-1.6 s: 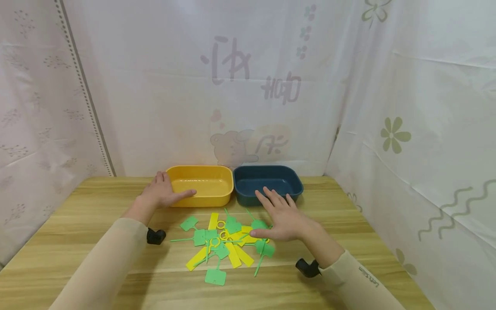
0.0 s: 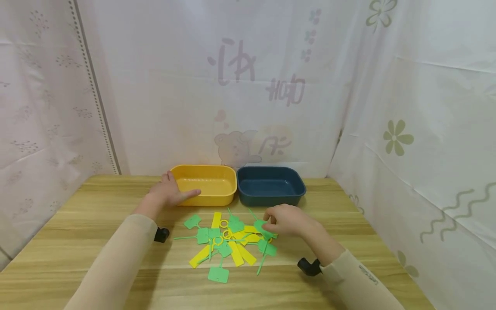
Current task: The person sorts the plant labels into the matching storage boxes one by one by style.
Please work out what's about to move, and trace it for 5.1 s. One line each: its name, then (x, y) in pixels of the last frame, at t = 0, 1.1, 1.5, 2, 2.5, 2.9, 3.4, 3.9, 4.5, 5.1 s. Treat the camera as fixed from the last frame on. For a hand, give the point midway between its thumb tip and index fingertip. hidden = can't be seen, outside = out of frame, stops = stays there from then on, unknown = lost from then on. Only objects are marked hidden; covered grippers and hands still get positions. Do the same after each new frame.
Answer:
green T-shaped plant label: (268, 232) (261, 232) (260, 231) (262, 229) (267, 216) (256, 206) (261, 182) (267, 175) (271, 184) (270, 194)
right hand: (273, 227) (269, 235) (268, 238) (271, 233) (273, 219) (271, 207) (276, 184) (281, 178) (286, 179) (277, 183)

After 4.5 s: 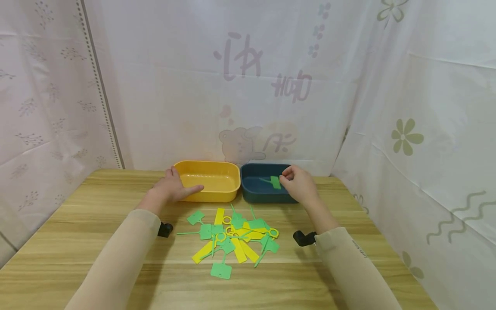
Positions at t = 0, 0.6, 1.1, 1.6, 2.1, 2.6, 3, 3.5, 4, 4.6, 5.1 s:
green T-shaped plant label: (227, 246) (227, 246) (227, 246) (227, 246) (227, 246) (227, 246) (227, 247) (224, 242) (225, 217) (234, 184) (246, 172)
right hand: (290, 177) (281, 180) (264, 193) (252, 222) (249, 240) (249, 240) (250, 238) (252, 237) (253, 221) (259, 195) (269, 184)

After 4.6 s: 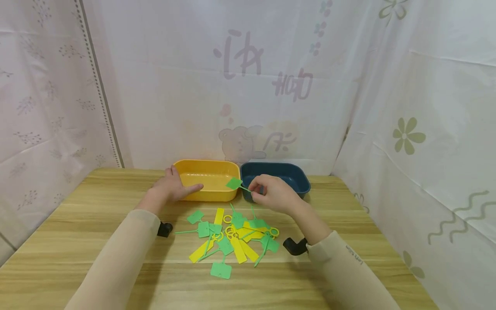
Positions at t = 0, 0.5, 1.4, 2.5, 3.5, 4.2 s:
green T-shaped plant label: (234, 183) (246, 171) (262, 180) hidden (261, 186) (261, 186)
right hand: (259, 194) (269, 184) (283, 176) (264, 183) (218, 220) (211, 232)

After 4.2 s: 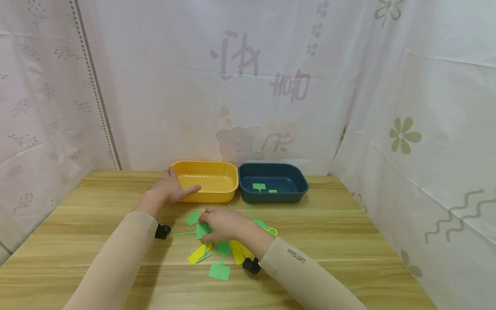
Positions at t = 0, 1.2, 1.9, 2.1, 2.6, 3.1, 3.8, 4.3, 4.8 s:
green T-shaped plant label: (201, 231) (205, 228) (219, 208) (223, 200) (241, 178) (259, 173) (277, 176) (274, 191) (274, 191)
right hand: (209, 233) (213, 230) (226, 210) (231, 202) (249, 179) (267, 174) (284, 177) (285, 178) (273, 178)

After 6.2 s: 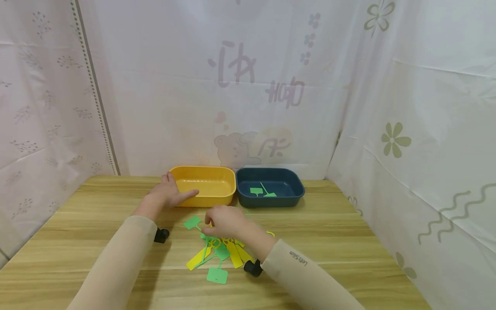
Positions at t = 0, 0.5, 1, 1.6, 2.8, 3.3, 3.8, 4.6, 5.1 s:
green T-shaped plant label: (192, 222) (192, 223) (189, 227) (205, 201) (262, 171) (272, 189) stops
right hand: (214, 229) (217, 238) (223, 231) (237, 208) (286, 182) (292, 183) (283, 183) (257, 200) (259, 226)

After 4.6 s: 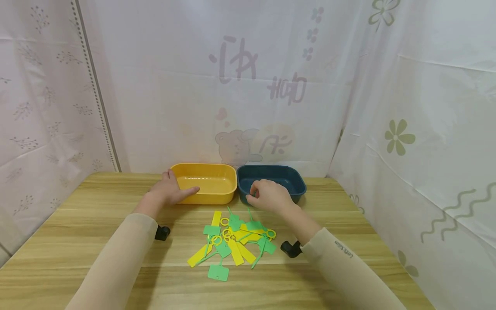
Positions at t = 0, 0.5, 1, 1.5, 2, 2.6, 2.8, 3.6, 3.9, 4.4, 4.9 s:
green T-shaped plant label: (254, 226) (254, 226) (252, 225) (249, 222) (253, 211) (250, 195) (250, 189) (271, 166) (279, 170) (282, 191) hidden
right hand: (258, 198) (260, 223) (258, 230) (255, 226) (259, 213) (261, 195) (261, 189) (281, 166) (290, 169) (293, 172) (280, 176)

